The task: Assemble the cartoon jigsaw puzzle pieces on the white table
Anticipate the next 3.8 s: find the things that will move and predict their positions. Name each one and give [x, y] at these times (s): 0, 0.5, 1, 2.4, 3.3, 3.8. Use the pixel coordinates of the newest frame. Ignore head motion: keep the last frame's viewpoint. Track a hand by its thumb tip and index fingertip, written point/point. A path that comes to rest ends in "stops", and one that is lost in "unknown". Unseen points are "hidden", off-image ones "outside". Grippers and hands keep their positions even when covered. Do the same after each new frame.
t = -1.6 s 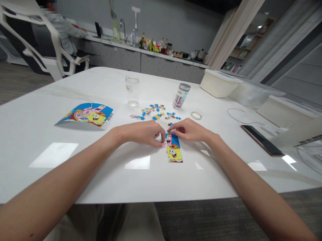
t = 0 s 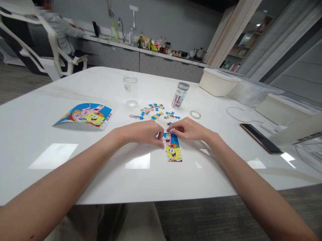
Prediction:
pink puzzle piece: [164, 143] [162, 143] [162, 146] [158, 144] [164, 133] [164, 137]
left hand: [163, 146]/[158, 143] [160, 145]/[159, 143] [161, 147]/[159, 145] [160, 148]/[156, 145] [165, 133]/[162, 133] [163, 142]/[160, 140]
right hand: [173, 132]/[167, 134] [173, 132]/[168, 133] [172, 132]/[168, 133] [172, 132]/[167, 134] [164, 134]/[167, 138] [164, 136]/[165, 140]

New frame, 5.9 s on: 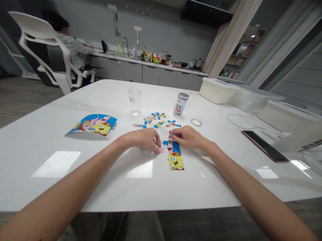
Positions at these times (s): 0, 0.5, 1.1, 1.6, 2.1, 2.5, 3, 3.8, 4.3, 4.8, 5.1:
pink puzzle piece: [161, 150] [163, 152] [162, 153] [162, 154] [166, 151] stops
left hand: [161, 155]/[159, 150] [162, 155]/[160, 151] [162, 157]/[159, 152] [162, 159]/[160, 151] [165, 155]/[163, 152] [167, 155]/[165, 152] [167, 156]/[169, 155] [165, 154]/[170, 158] [164, 154]/[166, 153] [164, 152]/[163, 149] [159, 137]/[160, 135]
right hand: [171, 137]/[170, 139] [171, 138]/[170, 140] [172, 137]/[170, 140] [171, 137]/[170, 139] [172, 137]/[171, 140] [172, 137]/[171, 140] [172, 137]/[171, 140] [171, 153]/[174, 151] [173, 148]/[173, 149] [175, 135]/[171, 135] [179, 127]/[176, 127]

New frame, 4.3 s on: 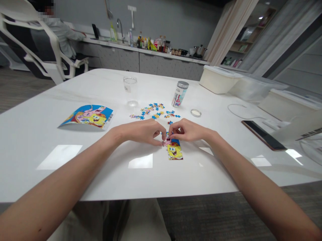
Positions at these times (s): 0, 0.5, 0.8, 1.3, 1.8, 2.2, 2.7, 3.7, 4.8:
blue and pink puzzle piece: [140, 117] [140, 117] [140, 117] [140, 117] [143, 118] [145, 119] [150, 121] [152, 121] [145, 120]
left hand: [162, 145]/[164, 143] [162, 142]/[161, 140] [157, 128]/[158, 127] [158, 132]/[163, 133] [150, 123]/[152, 119] [138, 119]/[137, 118] [143, 121]/[142, 121] [154, 127]/[155, 125] [159, 147]/[164, 149]
right hand: [171, 138]/[171, 139] [173, 125]/[169, 126] [177, 118]/[174, 118] [186, 115]/[184, 116] [188, 117]/[186, 119] [182, 127]/[179, 123] [183, 125]/[181, 125] [166, 133]/[163, 134] [164, 135]/[162, 134]

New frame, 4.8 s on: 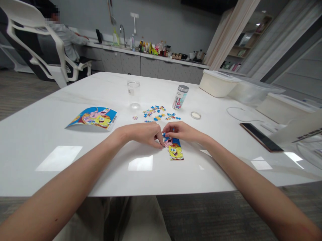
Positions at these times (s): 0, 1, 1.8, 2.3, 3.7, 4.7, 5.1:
left hand: [161, 147]/[165, 149] [161, 149]/[165, 149] [161, 148]/[166, 149] [161, 149]/[165, 149] [175, 156]/[178, 146] [173, 154]/[173, 145] [165, 128]/[165, 128]
right hand: [166, 136]/[163, 135] [165, 138]/[163, 135] [168, 138]/[167, 139] [169, 138]/[167, 142] [174, 118]/[174, 122] [173, 128]/[169, 126] [173, 130]/[170, 126]

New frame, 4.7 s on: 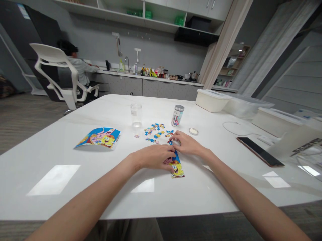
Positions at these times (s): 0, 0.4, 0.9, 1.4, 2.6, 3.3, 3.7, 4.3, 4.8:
blue and pink puzzle piece: [153, 141] hidden hidden hidden [161, 143] stops
left hand: [174, 171]/[173, 162] [165, 145]/[165, 145] [163, 144]/[163, 145] [164, 145]/[164, 147] [157, 143]/[162, 144] [157, 144]/[163, 145] [158, 141]/[162, 142] [160, 144]/[163, 143] [160, 144]/[163, 142]

